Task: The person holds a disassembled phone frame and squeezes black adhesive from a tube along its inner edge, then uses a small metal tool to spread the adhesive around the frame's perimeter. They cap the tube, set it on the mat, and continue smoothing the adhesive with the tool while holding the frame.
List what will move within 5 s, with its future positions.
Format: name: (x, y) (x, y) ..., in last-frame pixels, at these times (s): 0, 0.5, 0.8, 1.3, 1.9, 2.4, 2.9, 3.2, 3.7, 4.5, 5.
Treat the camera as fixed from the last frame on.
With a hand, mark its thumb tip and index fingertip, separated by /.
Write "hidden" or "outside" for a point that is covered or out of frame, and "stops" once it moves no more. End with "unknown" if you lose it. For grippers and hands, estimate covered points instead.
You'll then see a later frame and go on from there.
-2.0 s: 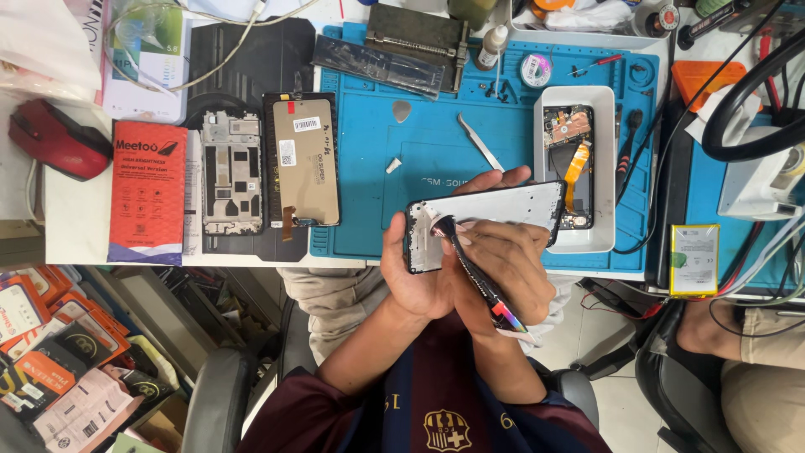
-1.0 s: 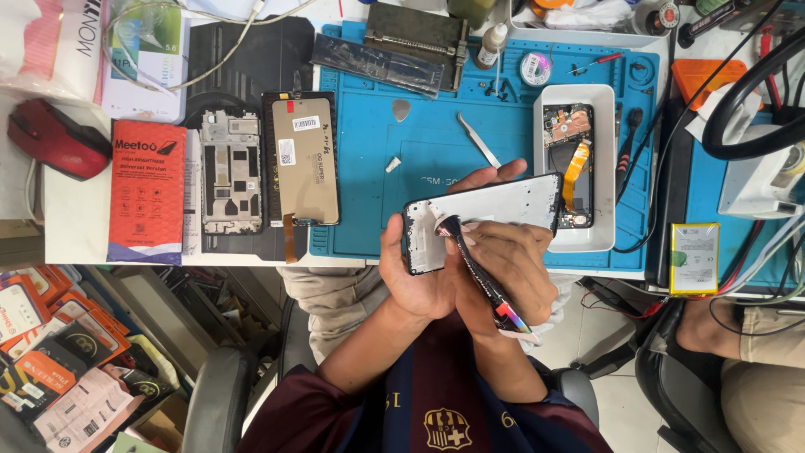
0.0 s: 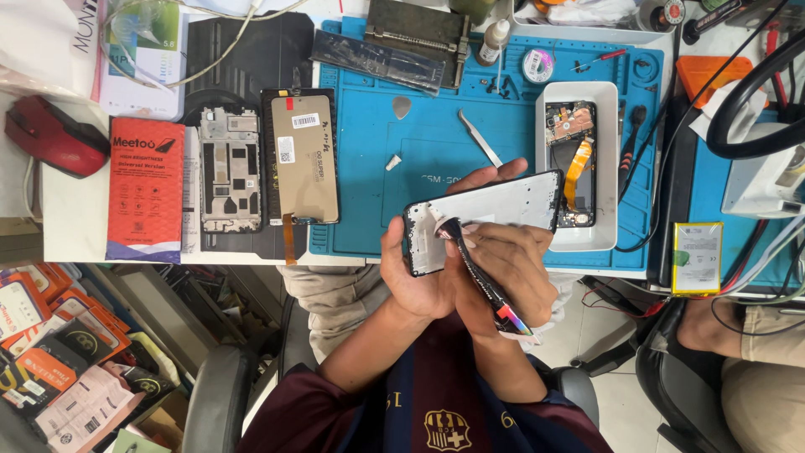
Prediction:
black and silver phone frame: (483, 223) (482, 222) (482, 222) (484, 197) (538, 199) (526, 204) (525, 208) (523, 212) (522, 212) (511, 197) (517, 193)
black adhesive tube: (484, 282) (483, 282) (485, 284) (593, 281) (630, 253) (619, 252) (621, 258) (632, 277) (631, 292) (683, 274) (724, 290)
left hand: (387, 216)/(492, 169) (386, 218)/(490, 170) (386, 222)/(491, 171) (370, 211)/(467, 157) (483, 320)/(534, 177) (621, 264)/(541, 140) (607, 277)/(535, 169) (500, 340)/(512, 188) (491, 341)/(507, 166) (470, 264)/(470, 140) (460, 244)/(475, 126)
right hand: (446, 242)/(468, 249) (445, 243)/(467, 252) (449, 246)/(472, 255) (576, 266)/(564, 216) (626, 266)/(603, 241) (625, 265)/(588, 246) (626, 276)/(598, 260) (628, 298)/(605, 274) (628, 316)/(607, 284) (664, 322)/(639, 295) (683, 329)/(660, 292)

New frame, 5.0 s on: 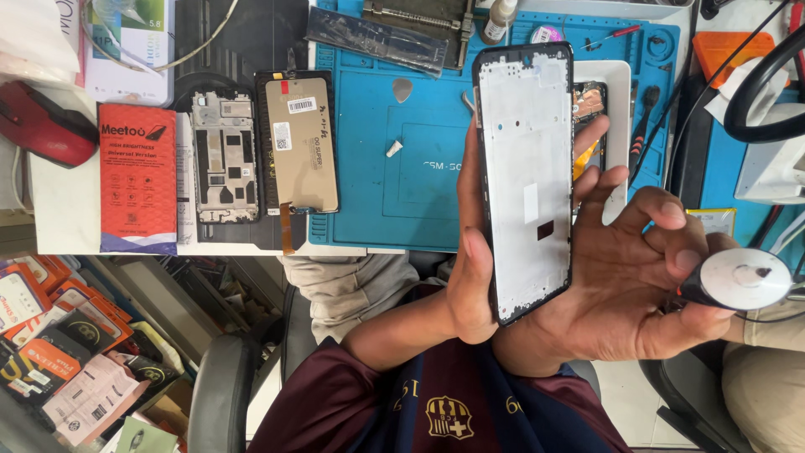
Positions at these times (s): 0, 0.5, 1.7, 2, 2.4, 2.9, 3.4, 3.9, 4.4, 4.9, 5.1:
black and silver phone frame: (526, 181) (561, 173) (590, 183) (590, 181) (589, 181) (586, 180) (565, 174) (567, 173) (554, 177) stops
black adhesive tube: (738, 281) (713, 313) (724, 310) (716, 308) (712, 305) (705, 306) (656, 310) (595, 289) (560, 281) (555, 276) (555, 277)
left hand: (465, 235)/(481, 110) (478, 211)/(538, 103) (596, 269)/(656, 246) (614, 289)/(654, 235) (610, 265)/(614, 155) (509, 291)/(549, 124) (491, 230)/(538, 107) (484, 184)/(544, 127) (483, 175)/(544, 133) (479, 178)/(529, 145) (484, 173)/(535, 149)
right hand: (694, 320)/(670, 281) (690, 339)/(672, 294) (752, 316)/(696, 252) (739, 313)/(684, 252) (727, 304)/(669, 251) (709, 299)/(651, 250) (652, 314)/(616, 265) (534, 259)/(561, 246) (498, 252)/(523, 247) stops

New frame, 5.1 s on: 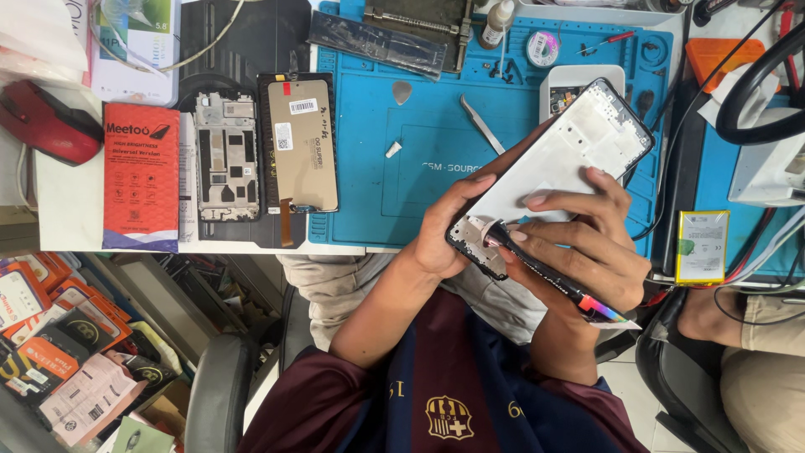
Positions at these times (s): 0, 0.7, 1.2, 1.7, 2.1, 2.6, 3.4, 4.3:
black adhesive tube: (551, 277) (550, 280) (550, 278) (550, 276) (552, 277) (557, 272) (560, 275) (570, 276)
left hand: (481, 175)/(532, 152) (487, 176)/(546, 133) (488, 177)/(547, 134) (488, 177)/(546, 134) (489, 178)/(547, 135) (489, 179)/(547, 136) (490, 184)/(547, 141) (490, 186)/(536, 164)
right hand: (494, 247)/(518, 243) (495, 246)/(519, 241) (498, 246)/(523, 244) (498, 245)/(524, 240) (500, 244)/(526, 239) (501, 245)/(528, 235) (506, 241)/(530, 238) (514, 239)/(538, 235)

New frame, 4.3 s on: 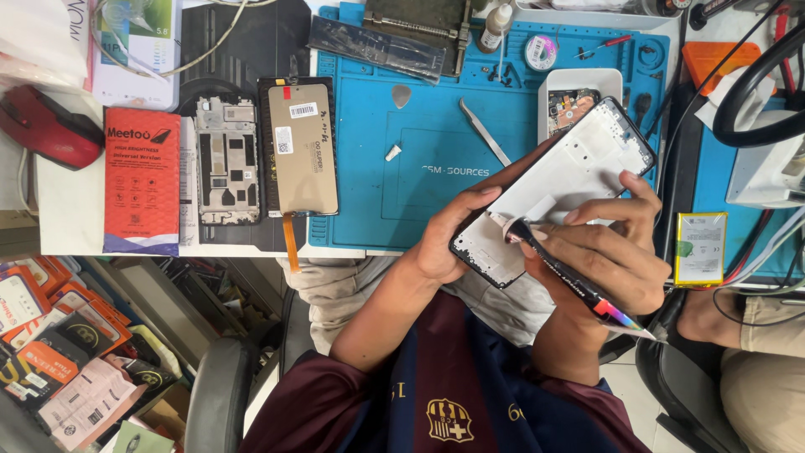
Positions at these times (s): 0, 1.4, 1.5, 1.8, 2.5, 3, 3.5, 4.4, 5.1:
black and silver phone frame: (553, 193) (552, 199) (551, 199) (551, 200) (545, 196) (530, 194) (517, 198) (518, 203) (519, 208)
black adhesive tube: (570, 278) (573, 276) (573, 276) (573, 275) (571, 270) (559, 265) (546, 264) (549, 267) (555, 269)
left hand: (490, 189)/(535, 166) (489, 196)/(549, 155) (489, 195)/(548, 157) (488, 196)/(547, 158) (484, 192)/(539, 156) (467, 193)/(523, 153) (453, 197)/(507, 156) (456, 204)/(512, 159) (458, 208)/(514, 163)
right hand: (514, 241)/(538, 237) (525, 239)/(546, 237) (525, 234)/(547, 235) (526, 232)/(548, 233) (521, 225)/(543, 227) (506, 227)/(531, 221) (493, 240)/(521, 222) (499, 231)/(524, 222) (506, 236)/(529, 227)

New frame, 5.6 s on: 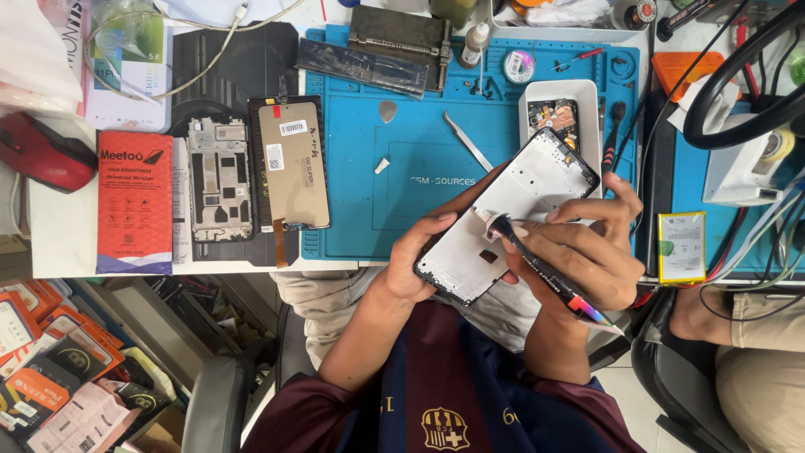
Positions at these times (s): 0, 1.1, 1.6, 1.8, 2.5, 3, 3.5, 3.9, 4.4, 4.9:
black and silver phone frame: (507, 215) (508, 219) (509, 220) (509, 221) (507, 223) (502, 227) stops
black adhesive tube: (546, 273) (561, 268) (563, 269) (560, 269) (569, 267) (577, 265) stops
left hand: (447, 217)/(503, 172) (451, 217)/(506, 175) (451, 219)/(507, 177) (452, 220)/(508, 178) (449, 221)/(506, 180) (449, 222)/(504, 184) stops
right hand: (497, 241)/(519, 233) (513, 223)/(533, 226) (513, 225)/(533, 229) (513, 229)/(533, 231) (518, 219)/(539, 225) stops

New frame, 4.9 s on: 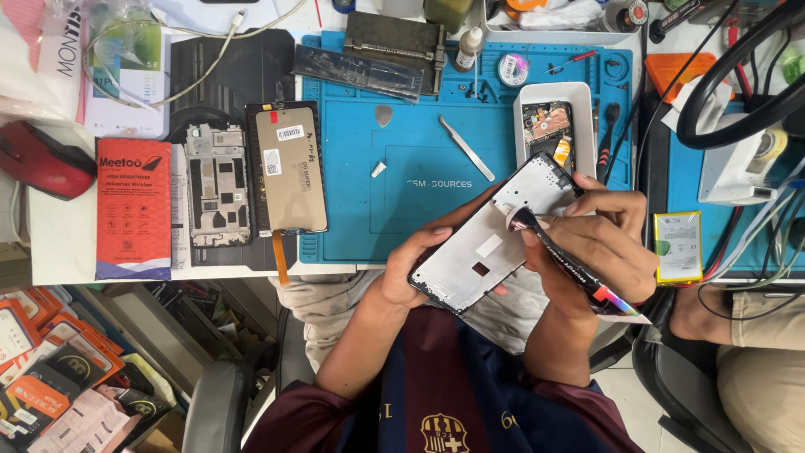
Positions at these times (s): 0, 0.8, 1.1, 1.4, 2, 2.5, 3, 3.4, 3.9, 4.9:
black adhesive tube: (571, 263) (581, 259) (581, 258) (578, 260) (589, 256) (589, 255) (584, 260) (583, 260) (593, 254) (596, 254)
right hand: (517, 223)/(540, 227) (529, 214)/(552, 217) (529, 211)/(552, 217) (529, 213)/(552, 220) (536, 209)/(558, 211) (535, 207)/(559, 213) (532, 212)/(557, 216) (531, 214)/(556, 219) (544, 203)/(565, 209) (545, 203)/(569, 213)

